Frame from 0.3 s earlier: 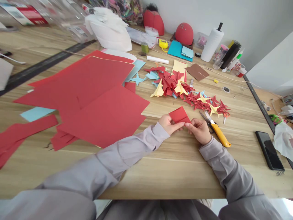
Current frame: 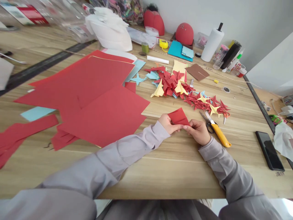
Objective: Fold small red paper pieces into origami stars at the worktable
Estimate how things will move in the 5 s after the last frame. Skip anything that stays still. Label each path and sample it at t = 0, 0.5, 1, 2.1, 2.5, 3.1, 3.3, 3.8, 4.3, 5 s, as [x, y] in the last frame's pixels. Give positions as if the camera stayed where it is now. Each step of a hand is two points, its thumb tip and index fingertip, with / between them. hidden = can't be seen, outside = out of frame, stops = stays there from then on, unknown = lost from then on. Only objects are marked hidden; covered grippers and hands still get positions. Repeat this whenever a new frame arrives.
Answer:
small folded red paper: [179, 117] [180, 118] [180, 118] [182, 114] [183, 112] [183, 112] [181, 114] [180, 117] [182, 116] [184, 117]
left hand: [187, 127]/[184, 124] [189, 126]/[183, 119] [189, 126]/[182, 119] [186, 123]/[184, 118] [185, 121]/[182, 116] [185, 119]/[181, 114] [187, 123]/[182, 117] [187, 127]/[183, 118] [185, 126]/[183, 114] [184, 126]/[182, 113]

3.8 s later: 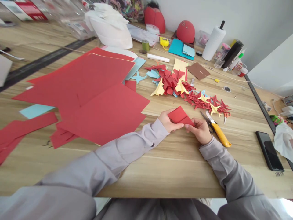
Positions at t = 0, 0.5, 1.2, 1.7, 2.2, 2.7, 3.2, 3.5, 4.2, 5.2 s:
left hand: [187, 126]/[183, 117] [185, 125]/[183, 113] [184, 125]/[182, 113] [182, 124]/[182, 112] [183, 125]/[181, 112] [183, 124]/[181, 112] [186, 127]/[184, 115] [185, 126]/[184, 115] [184, 119]/[180, 113] [177, 112]/[182, 108]
right hand: [185, 126]/[187, 128] [186, 125]/[190, 129] [189, 124]/[193, 128] [189, 123]/[193, 126] [189, 123]/[193, 127] [188, 123]/[192, 126] [184, 127]/[186, 128] [186, 126]/[191, 128] [193, 119]/[197, 126] [184, 127]/[190, 109]

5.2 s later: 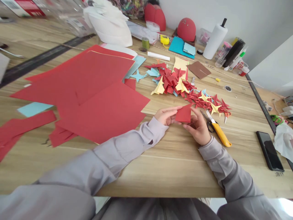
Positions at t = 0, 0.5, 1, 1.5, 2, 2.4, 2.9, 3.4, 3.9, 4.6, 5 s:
left hand: [177, 111]/[182, 107] [183, 115]/[181, 106] [182, 114]/[178, 112] [186, 119]/[179, 116] [187, 123]/[184, 118] [187, 123]/[183, 120] [186, 119]/[182, 117] [186, 124]/[182, 117] [183, 121]/[183, 115] [185, 122]/[183, 114] [187, 122]/[183, 129]
right hand: [184, 126]/[190, 108] [181, 129]/[180, 127] [187, 128]/[181, 120] [185, 125]/[186, 124] [187, 122]/[188, 121] [186, 122]/[189, 121] [187, 122]/[189, 120] [187, 121]/[189, 120] [187, 120]/[190, 120] [188, 120]/[190, 120] [186, 123]/[189, 122]

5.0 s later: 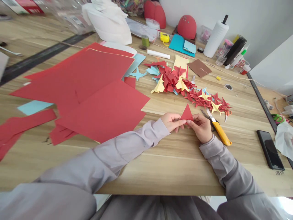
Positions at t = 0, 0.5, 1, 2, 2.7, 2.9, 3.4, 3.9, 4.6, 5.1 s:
small folded red paper: [187, 114] [186, 114] [186, 114] [184, 116] [181, 112] [181, 111] [182, 111] [181, 114] [182, 107] [184, 107]
left hand: [187, 121]/[183, 128] [185, 120]/[181, 127] [185, 119]/[181, 127] [186, 123]/[182, 126] [186, 119]/[182, 122] [186, 118]/[182, 120] [186, 119]/[183, 121] [187, 121]/[184, 124] [190, 114]/[185, 115] [187, 113]/[181, 116]
right hand: [187, 122]/[189, 121] [186, 120]/[186, 122] [186, 120]/[187, 125] [185, 123]/[187, 128] [186, 121]/[191, 125] [187, 120]/[193, 125] [188, 119]/[188, 123] [185, 123]/[189, 125] [188, 112]/[188, 117] [189, 113]/[189, 119]

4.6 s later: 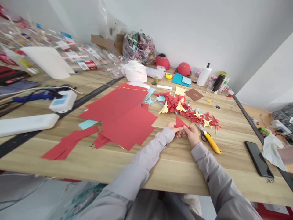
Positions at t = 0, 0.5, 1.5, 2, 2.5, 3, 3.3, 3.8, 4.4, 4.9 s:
left hand: [186, 128]/[182, 129] [184, 127]/[180, 130] [184, 128]/[178, 132] [184, 122]/[181, 127] [183, 124]/[181, 127] [182, 122]/[180, 127] [182, 122]/[180, 127] [185, 125]/[181, 129] stops
right hand: [183, 126]/[185, 130] [185, 127]/[186, 132] [184, 129]/[189, 133] [185, 122]/[186, 125] [187, 122]/[185, 127] [190, 121]/[187, 128] [186, 122]/[185, 126] [185, 122]/[185, 129] [193, 120]/[190, 127] [183, 123]/[184, 129]

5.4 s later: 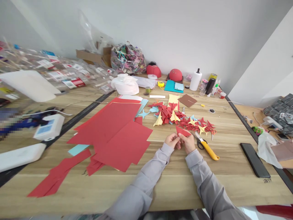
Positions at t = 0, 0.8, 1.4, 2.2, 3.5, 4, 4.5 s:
small folded red paper: [182, 132] [180, 134] [179, 135] [176, 133] stops
left hand: [182, 137]/[179, 140] [183, 139]/[180, 136] [183, 138]/[179, 138] [181, 137]/[177, 135] [175, 131]/[173, 129] [177, 133]/[177, 130] [177, 134]/[177, 128]
right hand: [179, 134]/[181, 133] [181, 132]/[184, 137] [184, 130]/[185, 137] [177, 134]/[180, 137] [181, 133]/[183, 139] [178, 135]/[180, 139] [178, 135]/[180, 139]

